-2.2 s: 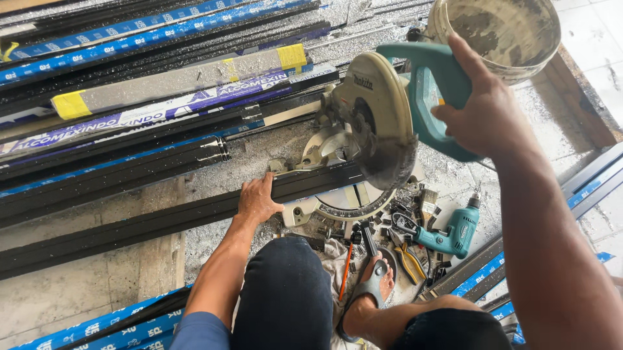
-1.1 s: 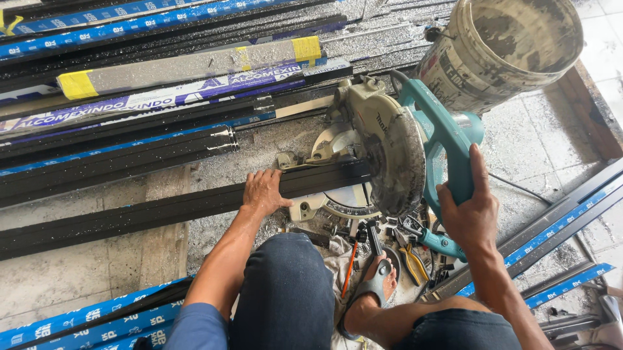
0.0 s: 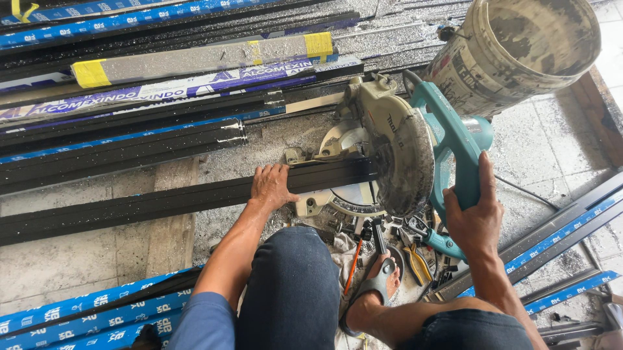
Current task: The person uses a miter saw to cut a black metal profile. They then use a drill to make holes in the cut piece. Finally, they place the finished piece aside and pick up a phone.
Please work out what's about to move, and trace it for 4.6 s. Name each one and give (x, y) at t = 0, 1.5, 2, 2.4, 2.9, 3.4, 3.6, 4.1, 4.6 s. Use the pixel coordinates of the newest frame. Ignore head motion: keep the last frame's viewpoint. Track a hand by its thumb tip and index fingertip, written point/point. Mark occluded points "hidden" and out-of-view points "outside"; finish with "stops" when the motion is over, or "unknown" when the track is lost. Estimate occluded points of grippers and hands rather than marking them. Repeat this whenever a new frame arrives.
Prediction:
left hand: (303, 203)/(288, 175) (290, 204)/(277, 175) stops

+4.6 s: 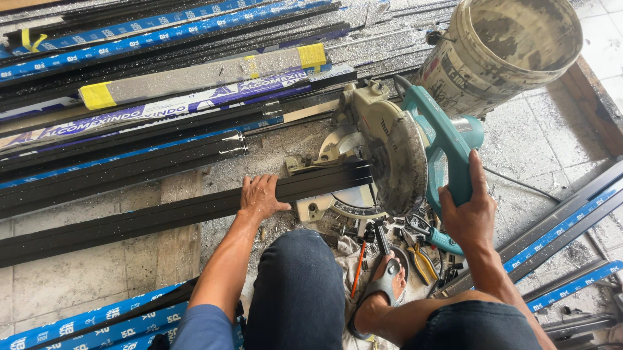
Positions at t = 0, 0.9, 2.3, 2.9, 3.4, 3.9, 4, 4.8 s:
left hand: (293, 212)/(277, 185) (293, 211)/(277, 185) (297, 211)/(280, 185) (299, 211)/(281, 184) (301, 209)/(283, 184) stops

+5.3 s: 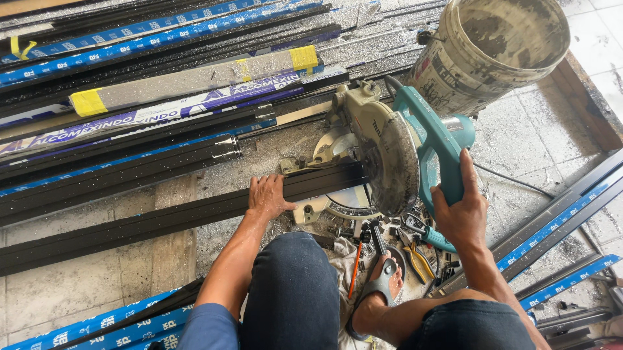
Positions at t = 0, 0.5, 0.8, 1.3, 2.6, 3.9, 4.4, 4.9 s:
teal and beige miter saw: (398, 150) (399, 150) (399, 150) (411, 132) (423, 127) (393, 148) stops
long black metal profile: (185, 215) (184, 215) (183, 216) (177, 221) (169, 235) (191, 213) stops
left hand: (301, 211)/(282, 184) (292, 213)/(275, 186) (286, 215)/(269, 188) (276, 221)/(260, 188) (252, 222)/(236, 204) (289, 214)/(280, 183) stops
right hand: (437, 196)/(467, 157) (438, 196)/(467, 157) (436, 196)/(466, 157) (444, 148)/(486, 80) (458, 120)/(473, 60) (432, 193)/(464, 151) (433, 197)/(465, 155) (435, 198)/(467, 158)

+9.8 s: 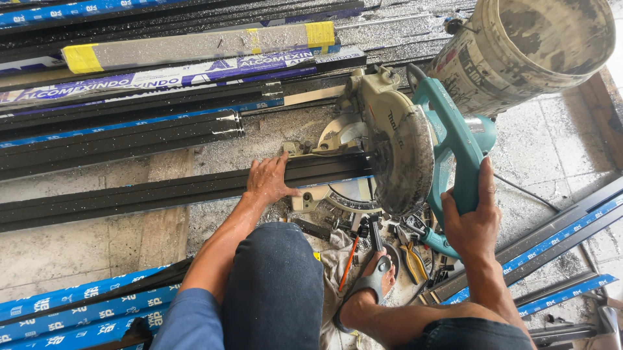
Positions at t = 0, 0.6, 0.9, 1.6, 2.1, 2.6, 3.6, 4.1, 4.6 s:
teal and beige miter saw: (412, 145) (412, 145) (412, 145) (412, 146) (412, 146) (411, 146) (410, 143) (417, 131) (417, 127)
long black metal profile: (187, 190) (189, 190) (189, 189) (191, 190) (191, 190) (191, 189) (184, 190) (169, 202) (201, 197)
left hand: (301, 200)/(287, 159) (304, 201)/(286, 150) (306, 201)/(286, 149) (309, 200)/(290, 142) (309, 199)/(292, 141) (310, 198)/(293, 140) (284, 202)/(265, 144) (254, 216)/(240, 184) (286, 223)/(279, 184)
right hand: (446, 202)/(489, 165) (446, 202)/(488, 165) (447, 203)/(488, 165) (446, 204)/(489, 167) (446, 203)/(488, 166) (447, 203)/(489, 166) (449, 203)/(490, 165) (464, 166)/(524, 109) unknown

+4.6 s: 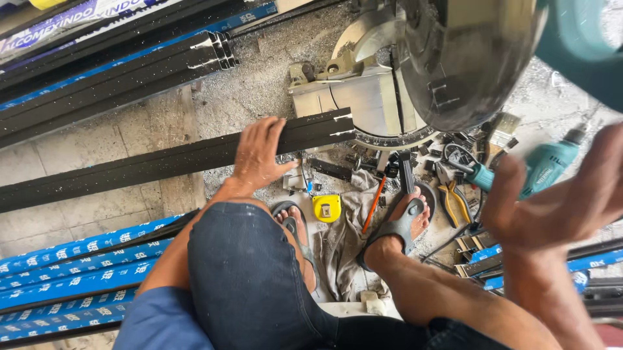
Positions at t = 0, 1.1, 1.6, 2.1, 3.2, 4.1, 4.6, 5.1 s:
long black metal profile: (177, 161) (181, 149) (174, 148) (180, 147) (187, 150) (178, 154) (160, 164) (150, 166)
short black profile piece: hidden (343, 194) (354, 133) (345, 126) (344, 126) (342, 127) (339, 127) (343, 121)
teal electric drill: (540, 170) (540, 170) (540, 170) (540, 170) (540, 170) (546, 172) (587, 248) (554, 271)
left hand: (299, 169)/(284, 127) (339, 174)/(344, 183) (342, 164)/(333, 105) (345, 148)/(338, 100) (347, 145)/(343, 107) (346, 148)/(342, 112) (345, 151)/(337, 113) (347, 143)/(340, 108)

